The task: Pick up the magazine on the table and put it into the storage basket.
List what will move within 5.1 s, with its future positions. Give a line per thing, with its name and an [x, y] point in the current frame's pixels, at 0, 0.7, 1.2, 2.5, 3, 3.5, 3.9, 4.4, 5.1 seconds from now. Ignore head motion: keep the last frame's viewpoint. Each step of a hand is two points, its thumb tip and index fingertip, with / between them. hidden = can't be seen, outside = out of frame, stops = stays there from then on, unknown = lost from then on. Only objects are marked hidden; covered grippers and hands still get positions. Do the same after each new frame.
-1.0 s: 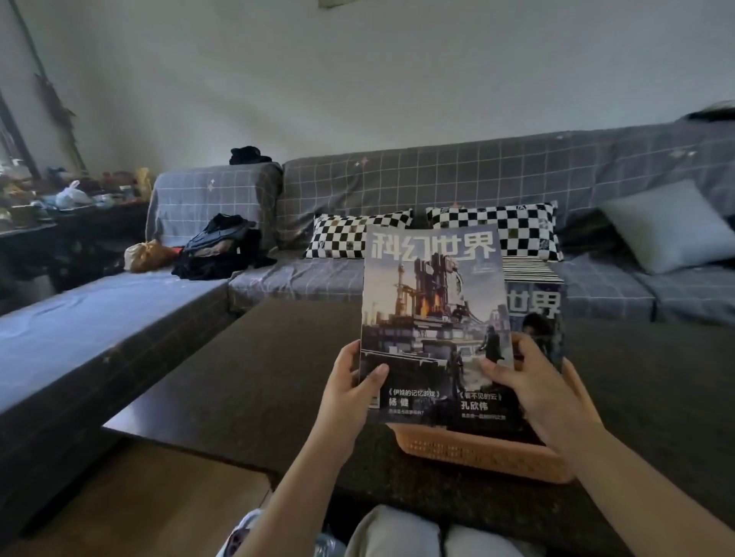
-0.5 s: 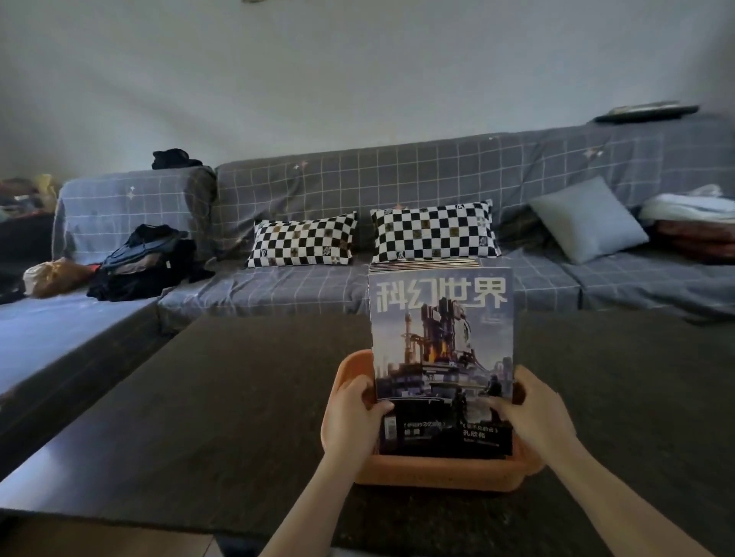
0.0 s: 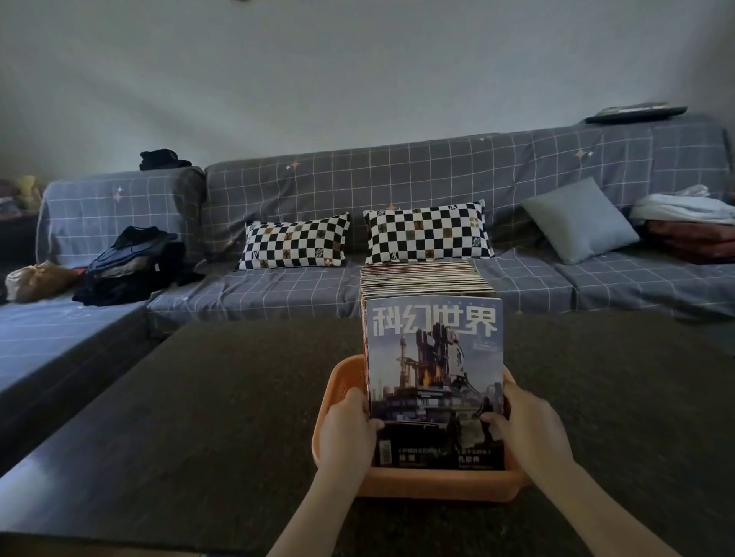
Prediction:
science fiction magazine with lavender cover: [435, 384] [431, 383] [431, 383] [430, 380] [432, 376] [476, 353] [545, 327] [613, 303] [647, 284]
orange plastic storage basket: [425, 448] [425, 448] [425, 448] [430, 451] [429, 446] [477, 409] [556, 373] [624, 343] [647, 324]
left hand: [378, 415]/[372, 408] [390, 389]/[378, 363] [396, 369]/[370, 355] [348, 424]/[323, 413] [350, 436]/[334, 414] [403, 404]/[385, 386] [481, 370]/[455, 356] [563, 339]/[535, 327] [600, 316]/[574, 310]
right hand: [482, 414]/[492, 379] [464, 398]/[485, 353] [448, 377]/[469, 351] [497, 433]/[541, 415] [505, 438]/[515, 419] [552, 403]/[561, 393] [620, 367]/[628, 366] [689, 339]/[690, 340] outside/[720, 331]

